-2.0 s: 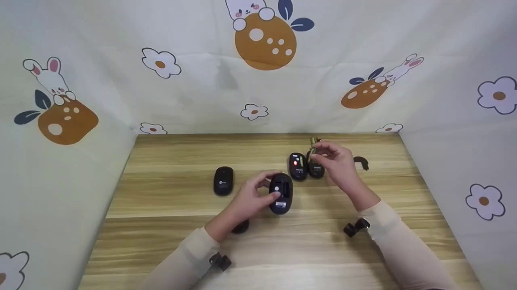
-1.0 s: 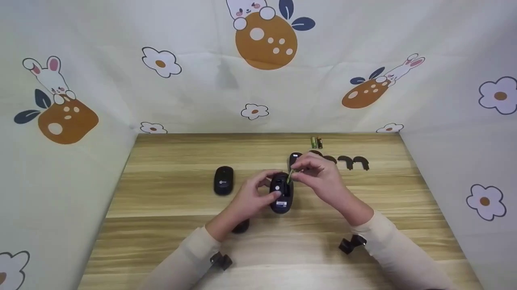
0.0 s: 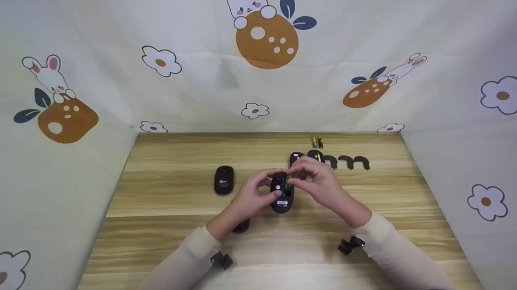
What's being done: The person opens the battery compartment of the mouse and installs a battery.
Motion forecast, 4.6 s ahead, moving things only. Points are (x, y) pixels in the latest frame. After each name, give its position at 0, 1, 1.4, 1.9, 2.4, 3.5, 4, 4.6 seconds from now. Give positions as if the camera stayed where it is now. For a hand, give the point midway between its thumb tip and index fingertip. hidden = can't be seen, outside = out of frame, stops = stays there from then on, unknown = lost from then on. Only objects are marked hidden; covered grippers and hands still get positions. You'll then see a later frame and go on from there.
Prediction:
black oval wireless mouse: (281, 193) (281, 191) (281, 190) (282, 190) (282, 190) (282, 190) (282, 188) (283, 182)

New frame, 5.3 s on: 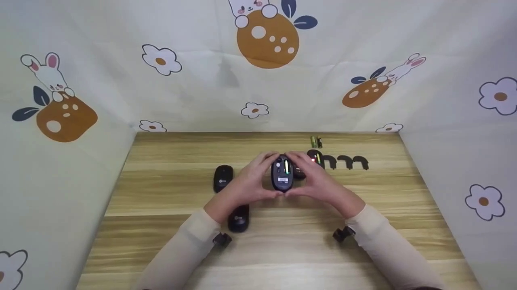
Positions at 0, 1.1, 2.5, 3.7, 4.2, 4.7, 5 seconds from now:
left hand: (277, 176) (278, 167) (276, 170) (271, 166) (257, 183) (245, 196) (238, 203)
right hand: (283, 176) (279, 167) (275, 169) (279, 168) (277, 181) (267, 199) (257, 206)

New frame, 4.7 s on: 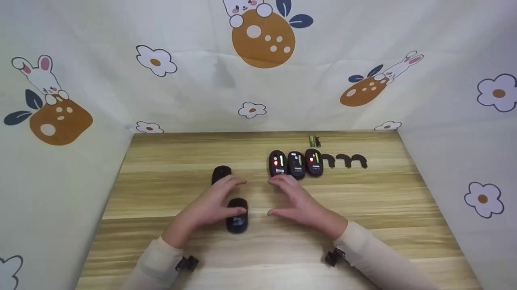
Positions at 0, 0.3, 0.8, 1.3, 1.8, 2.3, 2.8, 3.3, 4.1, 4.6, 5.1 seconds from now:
black wireless mouse with logo: (237, 216) (237, 216) (237, 216) (237, 216) (243, 214) (252, 204) (265, 195) (274, 188) (279, 182) stops
left hand: (243, 197) (236, 204) (232, 214) (234, 218) (239, 216) (249, 205) (261, 197) (269, 189) (274, 184) stops
right hand: (265, 199) (256, 207) (243, 212) (234, 218) (241, 215) (251, 205) (264, 197) (272, 190) (278, 185) stops

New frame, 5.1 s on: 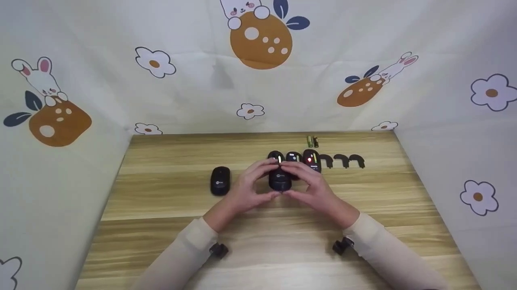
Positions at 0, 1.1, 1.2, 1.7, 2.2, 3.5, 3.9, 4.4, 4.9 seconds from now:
black battery cover: hidden (280, 173) (280, 173) (279, 173) (280, 175) (293, 162) (304, 159) (311, 160) (318, 160)
right hand: (280, 183) (280, 176) (280, 176) (279, 176) (278, 179) (292, 164) (304, 161) (309, 162) (316, 163)

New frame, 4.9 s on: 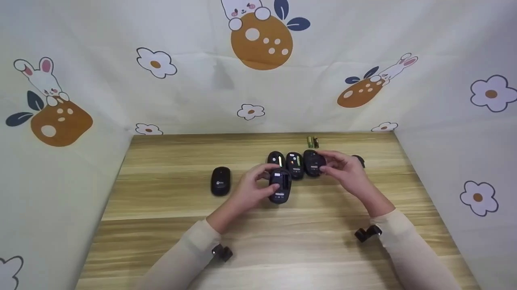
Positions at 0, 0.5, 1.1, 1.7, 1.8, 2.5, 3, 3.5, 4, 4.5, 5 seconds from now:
black battery cover: (318, 160) (330, 158) (346, 158) (364, 157) (367, 157) (371, 157) stops
right hand: (316, 163) (329, 162) (348, 159) (363, 158) (366, 158) (371, 160) (371, 162) (372, 158) (353, 149) (329, 144) (317, 143)

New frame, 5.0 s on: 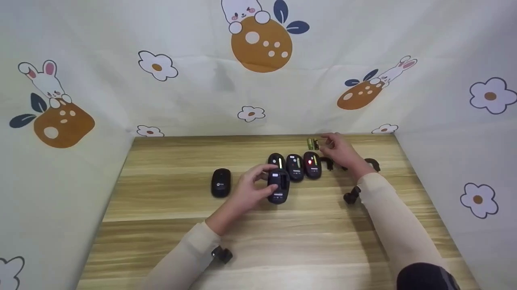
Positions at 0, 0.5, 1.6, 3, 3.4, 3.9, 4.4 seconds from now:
black and copper battery: (317, 144) (317, 144) (321, 141) (307, 151) (300, 156) (290, 169) (285, 176)
right hand: (318, 145) (313, 144) (317, 141) (304, 154) (297, 159) (290, 166) (283, 172)

